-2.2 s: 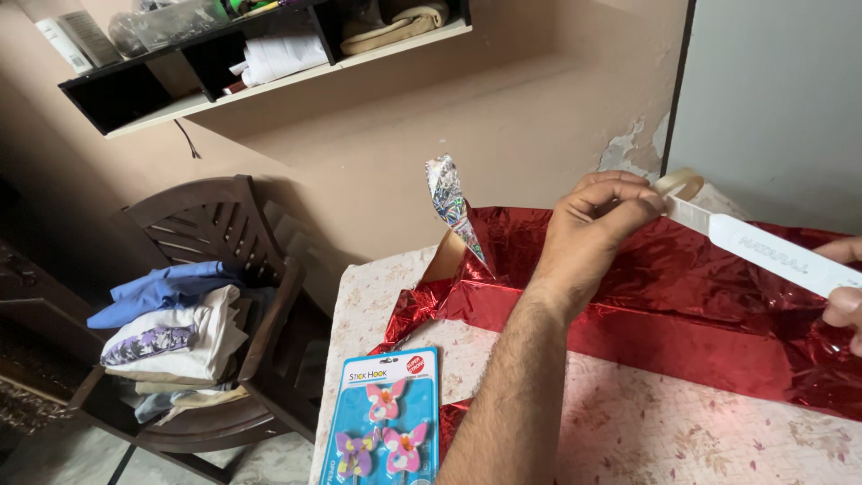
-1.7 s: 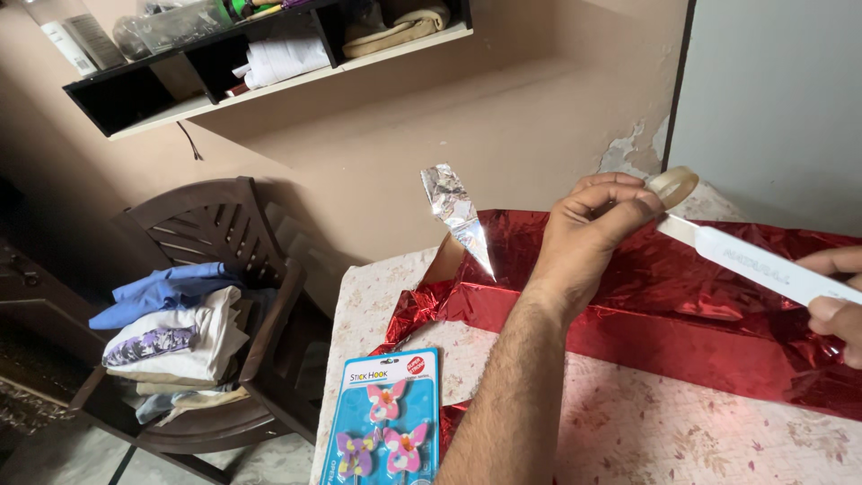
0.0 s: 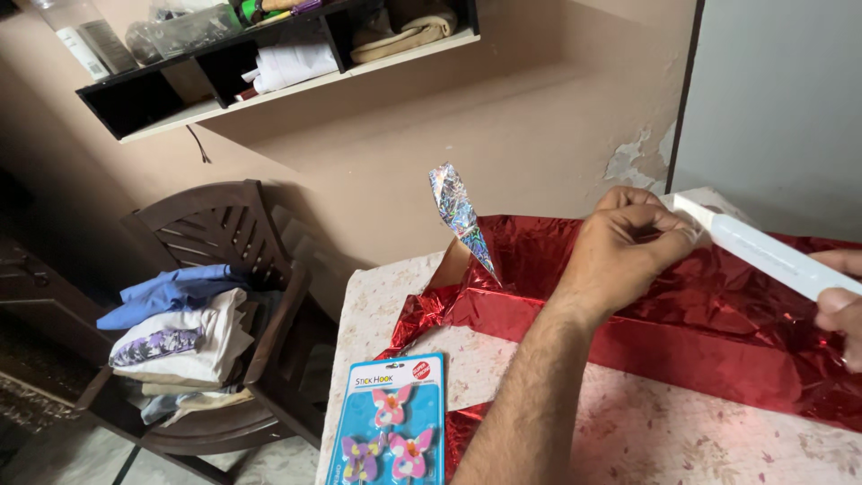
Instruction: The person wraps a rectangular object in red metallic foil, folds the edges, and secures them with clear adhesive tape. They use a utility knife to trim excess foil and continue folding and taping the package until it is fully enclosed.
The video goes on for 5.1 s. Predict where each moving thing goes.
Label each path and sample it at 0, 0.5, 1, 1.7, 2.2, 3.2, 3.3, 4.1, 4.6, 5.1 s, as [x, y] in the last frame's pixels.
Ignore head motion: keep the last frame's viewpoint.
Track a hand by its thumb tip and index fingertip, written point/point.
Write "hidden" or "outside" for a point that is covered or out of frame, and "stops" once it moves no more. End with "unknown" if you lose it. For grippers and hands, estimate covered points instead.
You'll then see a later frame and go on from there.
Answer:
roll of clear tape: [687, 226] [708, 225] [665, 197] [647, 184] [594, 171] [623, 186] [606, 198] [567, 246] [570, 240] [568, 239]
white utility knife: [774, 256] [778, 270] [782, 282] [793, 169] [720, 185] [613, 254] stops
left hand: [697, 233]/[689, 235] [695, 232]/[687, 237] [639, 205]/[641, 206] [634, 199]/[635, 201] [592, 190]/[592, 196] [618, 218]/[618, 217] [606, 236]/[605, 226] [575, 304]/[582, 266] [577, 289]/[576, 276] [575, 281]/[576, 274]

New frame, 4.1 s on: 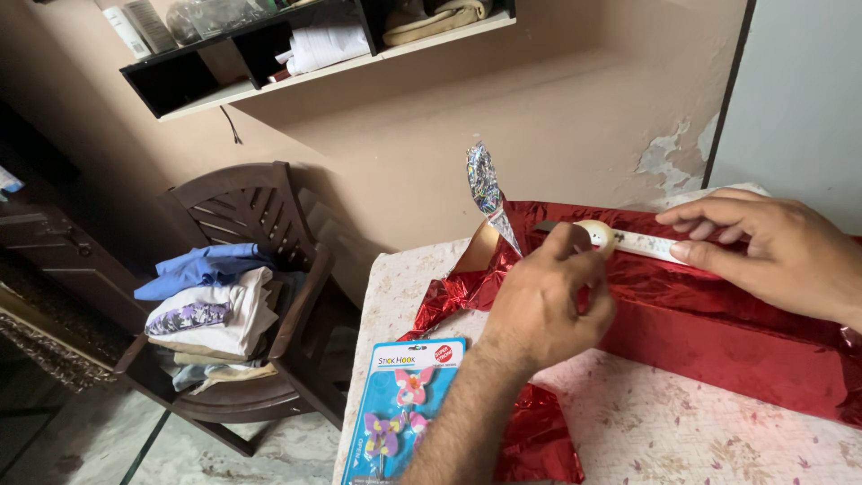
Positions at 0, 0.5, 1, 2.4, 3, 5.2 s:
left hand: [601, 295]/[609, 258] [603, 280]/[602, 268] [601, 273]/[602, 266] [699, 223]/[713, 237] [707, 233]/[730, 242] [730, 349]/[747, 328]
right hand: [680, 253]/[665, 224] [722, 267]/[713, 228] [716, 267]/[708, 245] [721, 251]/[719, 214] [757, 237]/[747, 227] [800, 349]/[796, 299]

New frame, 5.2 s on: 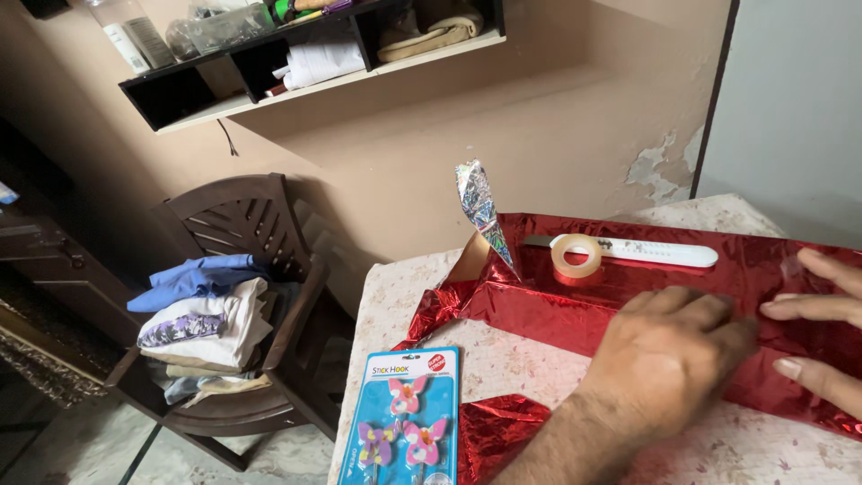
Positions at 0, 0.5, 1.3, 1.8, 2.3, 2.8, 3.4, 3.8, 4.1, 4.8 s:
box wrapped in red foil: [673, 303] [673, 302] [670, 288] [646, 289] [663, 288] stops
left hand: [720, 358]/[736, 338] [728, 358]/[747, 343] [786, 333]/[780, 317] [755, 324]/[764, 312] [755, 326]/[758, 323] [751, 326]/[766, 309] stops

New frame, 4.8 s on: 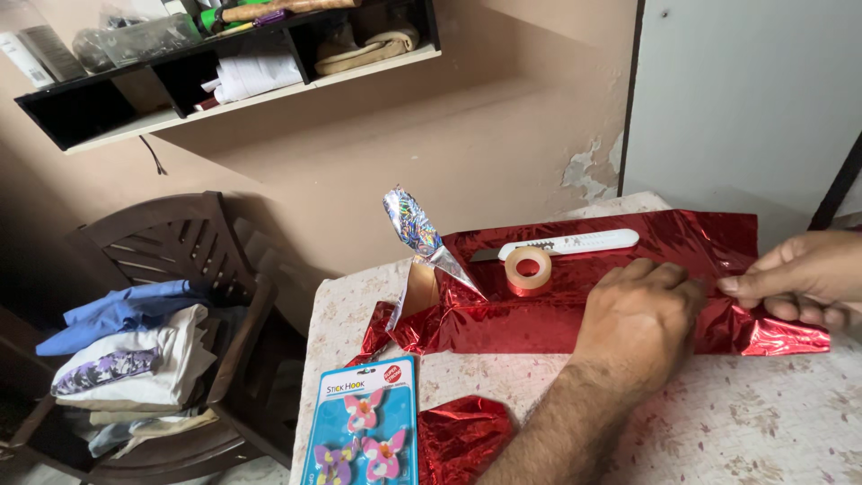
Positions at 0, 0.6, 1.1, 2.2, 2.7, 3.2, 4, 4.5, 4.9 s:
left hand: [678, 315]/[694, 294] [669, 316]/[690, 294] [712, 321]/[715, 293] [703, 318]/[705, 297] [692, 312]/[686, 293] [667, 314]/[666, 275] [647, 316]/[624, 293] [645, 317]/[622, 311] [636, 312]/[620, 302]
right hand: [724, 284]/[759, 307] [745, 316]/[783, 329] [779, 274]/[756, 251] unknown

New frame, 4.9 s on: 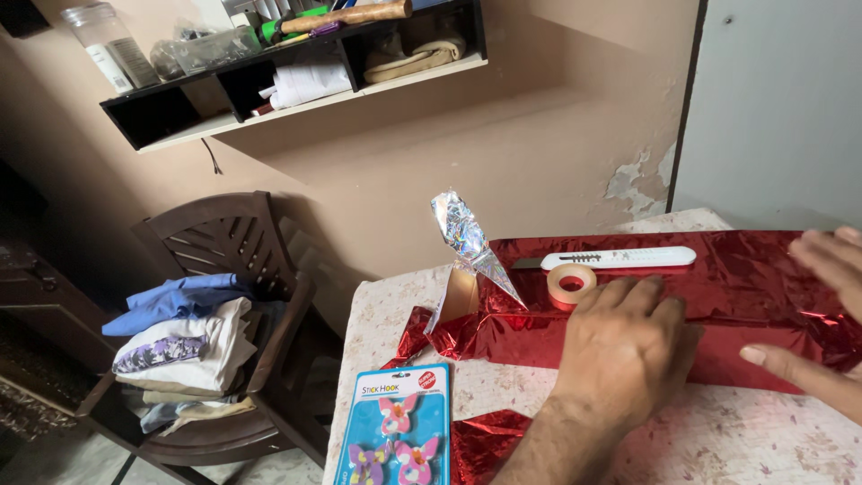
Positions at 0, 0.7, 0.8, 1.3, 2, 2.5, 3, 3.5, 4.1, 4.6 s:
white utility knife: [613, 259] [613, 259] [613, 259] [613, 259] [598, 259] [605, 262] [614, 270] [690, 352] [729, 443] [704, 447]
left hand: [685, 330]/[667, 319] [686, 347]/[685, 302] [684, 347]/[684, 300] [673, 359]/[671, 314] [607, 289]/[590, 275] [606, 293]/[587, 287] [634, 315]/[613, 300] [659, 463]/[646, 415] outside/[653, 474] [649, 416]/[653, 371]

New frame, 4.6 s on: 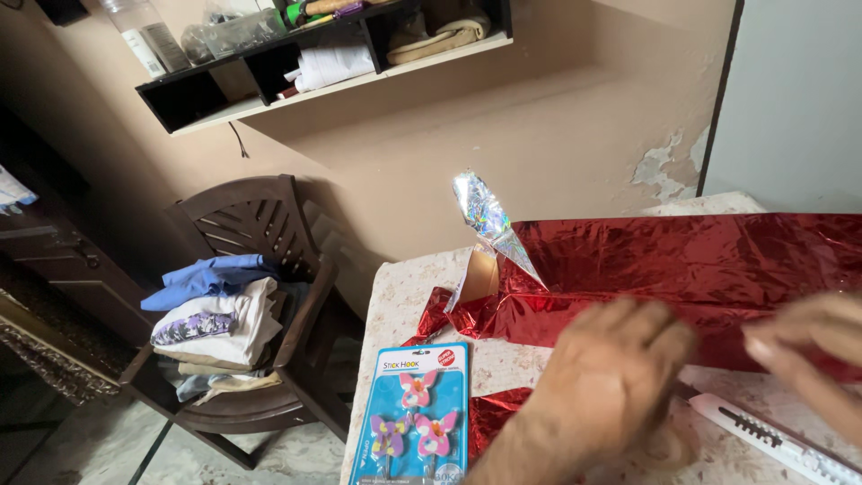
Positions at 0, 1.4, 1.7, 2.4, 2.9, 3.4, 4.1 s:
box wrapped in red foil: [684, 288] [635, 289] [631, 286] [625, 243] [644, 231] [723, 194] [639, 287]
left hand: [674, 396]/[679, 351] [583, 294]/[564, 253] [573, 295]/[549, 251] [581, 183]/[551, 138] [624, 214]/[609, 186] [651, 205]/[622, 154] [553, 325]/[533, 313]
right hand: [758, 359]/[747, 337] [623, 303]/[588, 209] [616, 302]/[583, 209] [595, 250]/[654, 125] [582, 284]/[717, 196] [688, 257]/[720, 77] [702, 300]/[591, 221]

